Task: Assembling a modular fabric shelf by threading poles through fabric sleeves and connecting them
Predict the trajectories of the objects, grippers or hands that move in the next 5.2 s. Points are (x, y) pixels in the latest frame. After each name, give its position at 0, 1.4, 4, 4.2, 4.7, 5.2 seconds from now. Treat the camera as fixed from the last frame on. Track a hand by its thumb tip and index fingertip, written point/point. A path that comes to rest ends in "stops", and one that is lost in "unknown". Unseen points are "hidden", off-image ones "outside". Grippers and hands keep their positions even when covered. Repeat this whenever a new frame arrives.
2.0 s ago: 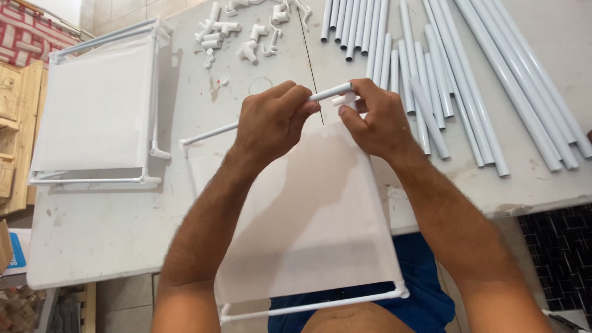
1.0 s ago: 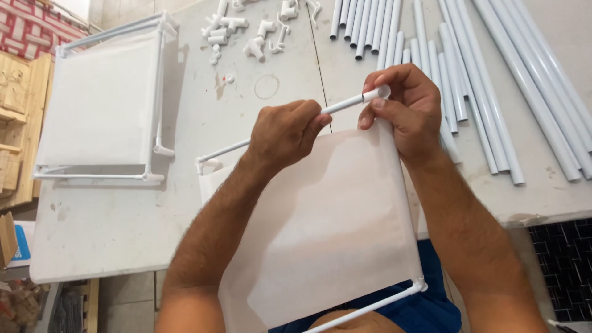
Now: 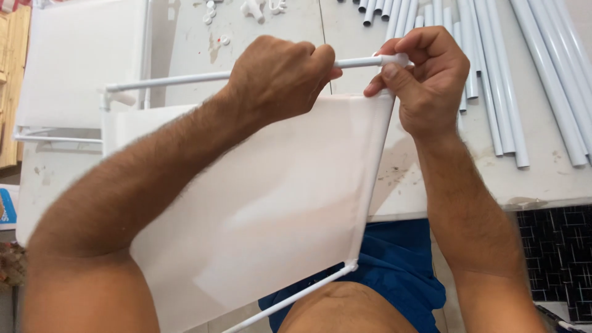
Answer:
white fabric shelf panel with pole frame: (254, 194) (232, 200) (40, 47) (126, 49) (188, 77) (204, 57)
left hand: (337, 68)/(303, 73) (47, 14)/(73, 32) outside outside outside (22, 73)/(60, 93)
right hand: (383, 63)/(398, 52) (442, 39)/(417, 82) unknown

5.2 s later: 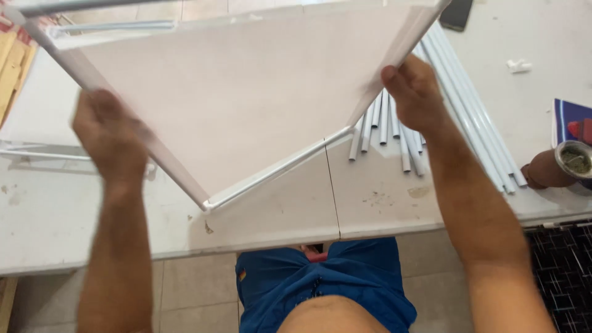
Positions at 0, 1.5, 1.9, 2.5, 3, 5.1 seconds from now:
white fabric shelf panel with pole frame: (254, 93) (252, 75) (241, 103) (238, 108) (243, 88) (244, 107)
left hand: (101, 87)/(115, 107) (186, 191)/(180, 181) outside outside outside (75, 95)/outside
right hand: (391, 65)/(378, 62) (357, 102)/(355, 104) (419, 21)/(396, 1) outside outside unknown

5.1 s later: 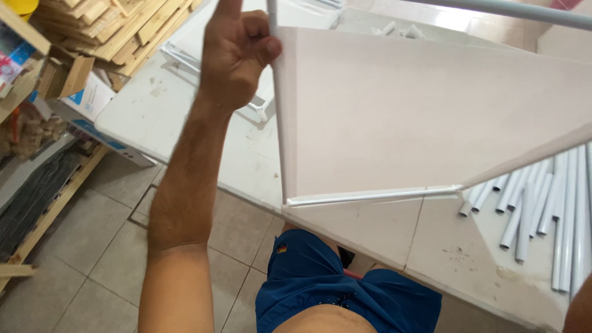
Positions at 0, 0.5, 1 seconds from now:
white fabric shelf panel with pole frame: (407, 111) (406, 113) (400, 86)
left hand: (282, 38)/outside (266, 9)/outside outside

